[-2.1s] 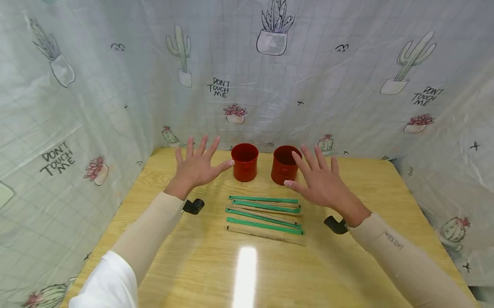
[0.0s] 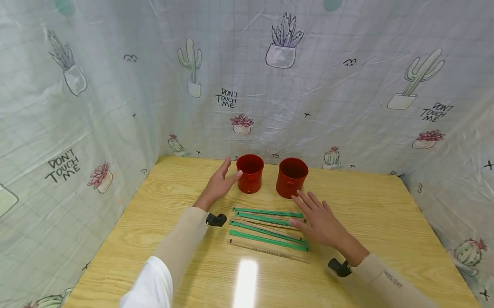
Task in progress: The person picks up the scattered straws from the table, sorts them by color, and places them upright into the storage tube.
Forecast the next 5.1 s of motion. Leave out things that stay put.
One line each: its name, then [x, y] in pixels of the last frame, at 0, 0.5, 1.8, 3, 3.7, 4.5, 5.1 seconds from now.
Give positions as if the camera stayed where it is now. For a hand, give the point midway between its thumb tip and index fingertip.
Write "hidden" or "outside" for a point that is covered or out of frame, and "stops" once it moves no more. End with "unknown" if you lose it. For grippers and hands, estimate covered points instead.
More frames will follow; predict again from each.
green wrapped straw: [268, 212] [268, 212] [267, 211] [272, 209] [294, 179] [282, 156] [268, 138]
right hand: [291, 208] [292, 207] [290, 211] [296, 219] [291, 209] [277, 188] [262, 168]

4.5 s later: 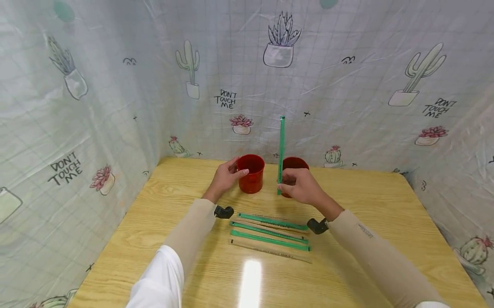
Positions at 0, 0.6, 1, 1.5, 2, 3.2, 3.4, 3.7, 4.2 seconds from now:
green wrapped straw: [282, 156] [267, 137] [263, 132] [255, 138] [247, 160] [236, 162] stops
right hand: [277, 188] [262, 167] [257, 160] [250, 161] [248, 170] [276, 209] [284, 218] [290, 223] [287, 225]

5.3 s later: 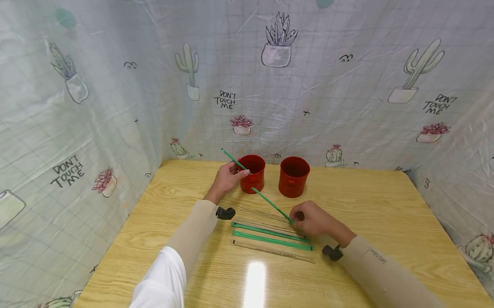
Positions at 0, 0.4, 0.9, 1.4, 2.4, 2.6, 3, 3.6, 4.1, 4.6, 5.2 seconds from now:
green wrapped straw: [276, 207] [279, 188] [268, 165] [264, 152] [249, 149] [244, 155] [238, 163] stops
right hand: [293, 224] [286, 209] [272, 190] [266, 177] [250, 164] [248, 167] [250, 166] [264, 182] [278, 221] [293, 237] [291, 239]

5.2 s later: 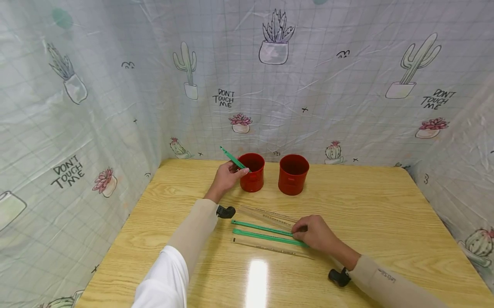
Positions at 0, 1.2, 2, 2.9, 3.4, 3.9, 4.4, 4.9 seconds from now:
green wrapped straw: [270, 229] [273, 202] [268, 171] [259, 146] [255, 135] [245, 146] [244, 153] [244, 153]
right hand: [291, 236] [294, 225] [275, 202] [259, 176] [254, 162] [250, 167] [253, 164] [259, 184]

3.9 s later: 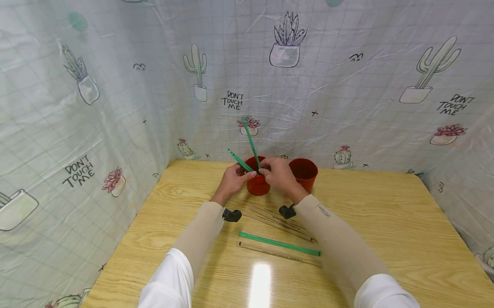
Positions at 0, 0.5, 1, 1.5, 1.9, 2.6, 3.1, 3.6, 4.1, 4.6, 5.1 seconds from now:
green wrapped straw: [279, 244] [279, 244] [279, 244] [279, 244] [279, 244] [280, 243] [280, 242] [280, 245] [280, 238] [285, 212] [281, 195]
right hand: [257, 170] [260, 167] [267, 188] [281, 222] [292, 242] [291, 251] [291, 248] [294, 251] [298, 250] [293, 232] [283, 216]

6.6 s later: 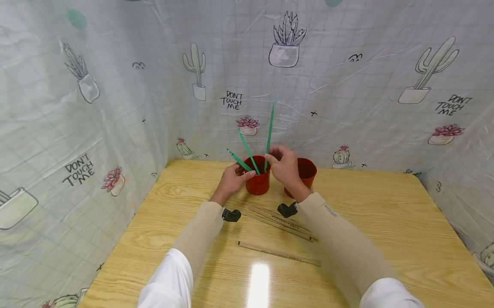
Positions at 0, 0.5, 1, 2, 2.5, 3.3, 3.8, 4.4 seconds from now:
green wrapped straw: [270, 136] [264, 149] [253, 155] stops
left hand: [250, 167] [251, 166] [250, 166] [248, 177] [257, 182] [286, 171] [292, 167] [292, 167]
right hand: [265, 154] [262, 162] [263, 165] [277, 211] [286, 219] [300, 219] [300, 225] [300, 227]

